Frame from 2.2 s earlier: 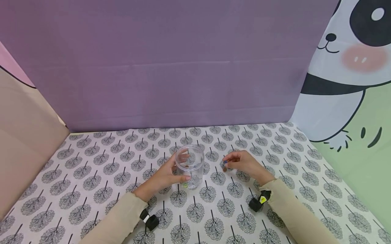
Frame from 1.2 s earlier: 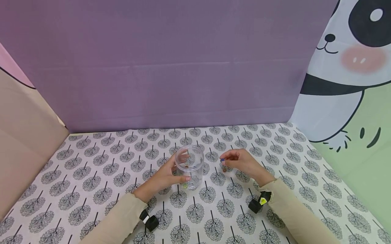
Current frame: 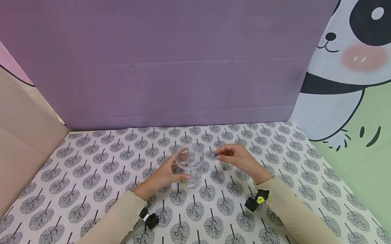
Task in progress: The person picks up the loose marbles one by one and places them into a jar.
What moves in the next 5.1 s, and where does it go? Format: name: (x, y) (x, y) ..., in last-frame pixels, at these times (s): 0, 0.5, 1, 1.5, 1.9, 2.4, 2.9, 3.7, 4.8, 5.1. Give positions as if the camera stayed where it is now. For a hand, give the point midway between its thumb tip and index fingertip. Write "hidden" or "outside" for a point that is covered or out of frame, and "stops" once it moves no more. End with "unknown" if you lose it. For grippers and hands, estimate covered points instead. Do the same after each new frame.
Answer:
blue marble: (217, 155) (213, 154) (211, 154) (207, 152) (205, 151) (202, 150) (200, 150) (201, 152) (189, 165) (189, 165)
right hand: (210, 155) (206, 154) (204, 153) (202, 152) (199, 151) (196, 151) (195, 151) (195, 152) (203, 152) (205, 153)

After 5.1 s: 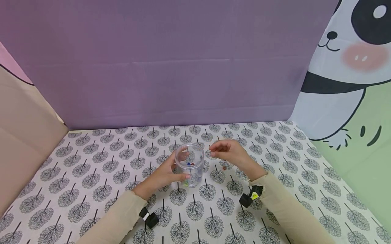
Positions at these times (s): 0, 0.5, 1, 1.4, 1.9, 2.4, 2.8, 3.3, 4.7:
right hand: (205, 152) (209, 151) (213, 152) (214, 152) (216, 153) (217, 154) stops

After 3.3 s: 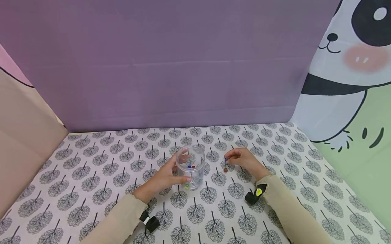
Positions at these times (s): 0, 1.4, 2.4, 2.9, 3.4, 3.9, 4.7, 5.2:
blue marble: (227, 161) (226, 159) (224, 154) (221, 153) (219, 151) (217, 152) (214, 152) (211, 151)
right hand: (220, 158) (219, 158) (217, 154) (215, 151) (213, 151) (211, 150) (208, 151) (205, 151)

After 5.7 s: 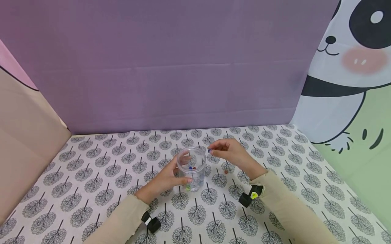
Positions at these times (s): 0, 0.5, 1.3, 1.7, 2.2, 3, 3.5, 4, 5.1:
blue marble: (210, 150) (207, 150) (204, 152) (201, 153) (200, 154) (200, 154) (195, 182) hidden hidden
right hand: (204, 150) (201, 150) (198, 152) (196, 153) (194, 154) (195, 154) (195, 154) (199, 155) (210, 160)

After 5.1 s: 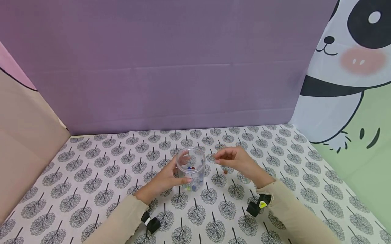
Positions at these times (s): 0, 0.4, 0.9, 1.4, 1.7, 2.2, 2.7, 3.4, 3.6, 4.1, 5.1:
right hand: (210, 160) (215, 162) (221, 164) (224, 167) (223, 168) (220, 171) (219, 172) (219, 172) (220, 173) (219, 172) (217, 169)

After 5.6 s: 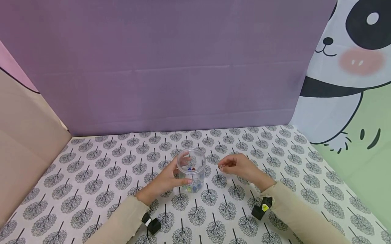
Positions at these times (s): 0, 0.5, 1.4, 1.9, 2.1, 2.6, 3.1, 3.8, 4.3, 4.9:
reddish-brown marble: (221, 167) (216, 163) (210, 157) (207, 156) (205, 155) (202, 156) (201, 157) hidden hidden hidden
left hand: (185, 164) (186, 164) (185, 164) (186, 164) (186, 164) (186, 164) (186, 164) (185, 164) (181, 166) (157, 158)
right hand: (214, 167) (210, 164) (204, 158) (201, 157) (200, 156) (197, 157) (196, 158) (196, 157) (202, 152) (231, 146)

